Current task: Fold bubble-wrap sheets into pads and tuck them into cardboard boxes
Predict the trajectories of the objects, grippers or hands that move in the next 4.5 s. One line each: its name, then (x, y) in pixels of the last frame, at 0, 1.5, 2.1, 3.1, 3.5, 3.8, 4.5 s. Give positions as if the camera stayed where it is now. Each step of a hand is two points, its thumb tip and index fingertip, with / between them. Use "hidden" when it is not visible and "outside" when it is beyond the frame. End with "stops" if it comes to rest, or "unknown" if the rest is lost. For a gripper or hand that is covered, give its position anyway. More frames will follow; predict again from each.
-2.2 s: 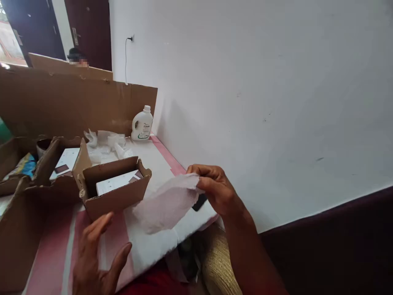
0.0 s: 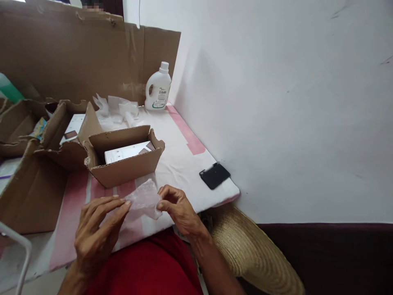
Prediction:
clear bubble-wrap sheet: (140, 202) (127, 213) (124, 214) (127, 217) (127, 227) (127, 213) (126, 210)
left hand: (121, 210)/(129, 206) (123, 225)/(126, 219) (119, 220)/(119, 206) (93, 256)/(105, 227) (84, 255)/(97, 238) (91, 237)/(92, 234) (97, 226)/(93, 226)

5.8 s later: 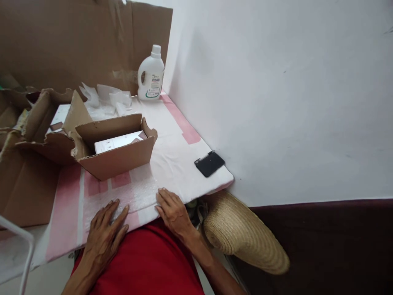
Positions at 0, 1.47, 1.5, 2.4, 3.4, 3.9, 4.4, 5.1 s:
clear bubble-wrap sheet: (126, 201) (147, 195) (147, 195) (155, 189) (160, 189) (168, 189) (162, 191) (164, 198)
left hand: (123, 223)/(128, 208) (121, 226)/(128, 219) (119, 226)/(128, 219) (137, 214)/(147, 204) (144, 198)/(157, 194) (160, 203)/(169, 190) (164, 208)/(168, 193) (153, 207)/(164, 199)
right hand: (155, 207)/(152, 196) (145, 218)/(143, 213) (145, 218)/(143, 214) (154, 210)/(152, 218) (162, 207)/(157, 199) (174, 193)/(176, 188) (169, 192)/(167, 180) (166, 190)/(169, 190)

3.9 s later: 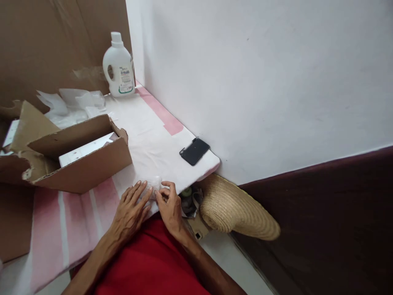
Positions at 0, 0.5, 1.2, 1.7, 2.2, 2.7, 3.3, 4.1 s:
clear bubble-wrap sheet: (152, 188) (148, 192) (156, 195) (108, 128) (103, 149) (97, 154) (151, 79) (151, 79)
open cardboard box with white carton: (80, 154) (80, 154) (80, 154) (80, 154) (80, 154) (80, 154) (95, 160) (150, 115)
left hand: (145, 205)/(152, 190) (152, 208)/(154, 192) (140, 210)/(150, 200) (35, 213)/(18, 197) (69, 164)/(74, 150) (63, 168)/(67, 151) (88, 186)/(74, 171) (134, 119)/(126, 110)
right hand: (158, 192)/(160, 186) (153, 192)/(149, 180) (151, 190)/(153, 189) (51, 122)/(78, 123) (82, 149)/(83, 141) (84, 159)/(75, 148) (117, 161)/(120, 149) (161, 131)/(166, 127)

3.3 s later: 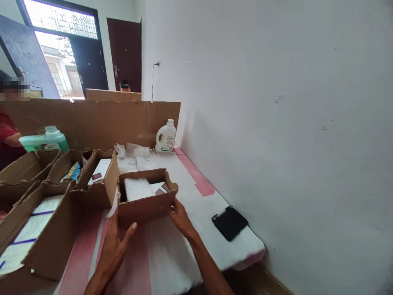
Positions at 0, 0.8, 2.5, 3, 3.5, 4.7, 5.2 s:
open cardboard box with white carton: (145, 198) (190, 173) (194, 156) stops
open cardboard box with white carton: (99, 176) (99, 176) (99, 176) (101, 175) (109, 180) (130, 175) (130, 173)
clear bubble-wrap sheet: hidden hidden hidden hidden hidden (167, 161) (179, 185)
left hand: (138, 220)/(129, 202) (178, 173)/(171, 164) (110, 217)/(88, 216) (111, 207)/(97, 205) (114, 207)/(108, 205) (123, 190)/(116, 190) (146, 215)/(119, 196)
right hand: (162, 205)/(163, 195) (199, 190)/(202, 187) (134, 160)/(133, 161) (127, 160)/(122, 162) (140, 166)/(134, 173) (171, 158)/(170, 162) (185, 164)/(194, 175)

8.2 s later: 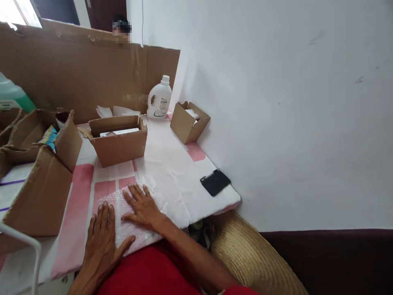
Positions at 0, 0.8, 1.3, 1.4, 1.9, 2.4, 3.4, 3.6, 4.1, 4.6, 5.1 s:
clear bubble-wrap sheet: (131, 213) (137, 224) (134, 213) (133, 207) (131, 207) (130, 203) (130, 203) (133, 199) (142, 199) (143, 200) (145, 203)
left hand: (130, 234)/(113, 208) (100, 257)/(113, 237) (103, 239)/(106, 232) (104, 233)/(104, 229) (105, 222)/(103, 218) (127, 237)/(131, 220) (129, 235)/(132, 218) (136, 233)/(138, 214) (130, 220)/(129, 206) (127, 214)/(123, 216) (131, 215)/(127, 215)
right hand: (122, 217)/(125, 192) (165, 240)/(159, 214) (163, 208)/(164, 213) (162, 205)/(164, 211) (160, 201)/(163, 208) (163, 196)/(166, 203) (153, 211)/(151, 212) (158, 196)/(157, 201) (153, 212)/(147, 211) (147, 225)/(144, 213) (150, 222)/(144, 221)

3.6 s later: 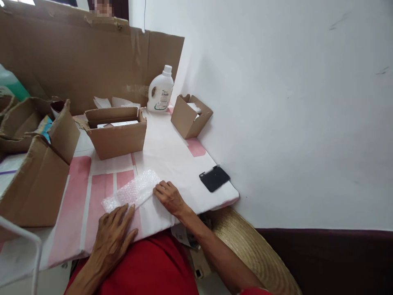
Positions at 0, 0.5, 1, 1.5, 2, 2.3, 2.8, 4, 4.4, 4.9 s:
clear bubble-wrap sheet: (131, 193) (140, 193) (141, 194) (142, 197) (145, 189) (145, 189) (148, 187) (156, 187) (152, 189) (130, 113)
left hand: (132, 226)/(135, 208) (126, 213)/(126, 199) (123, 208)/(120, 209) (127, 209)/(124, 208) (131, 218)/(128, 200) (134, 204)/(133, 204) (142, 212)/(145, 202) (151, 203)/(154, 186) (145, 199)/(151, 187) (113, 128)/(110, 111)
right hand: (156, 191)/(155, 195) (150, 206)/(144, 205) (143, 218)/(141, 207) (146, 216)/(141, 214) (153, 206)/(149, 205) (157, 201)/(156, 193) (161, 199)/(160, 190) (160, 188)/(161, 181) (155, 199)/(153, 186) (143, 120)/(136, 120)

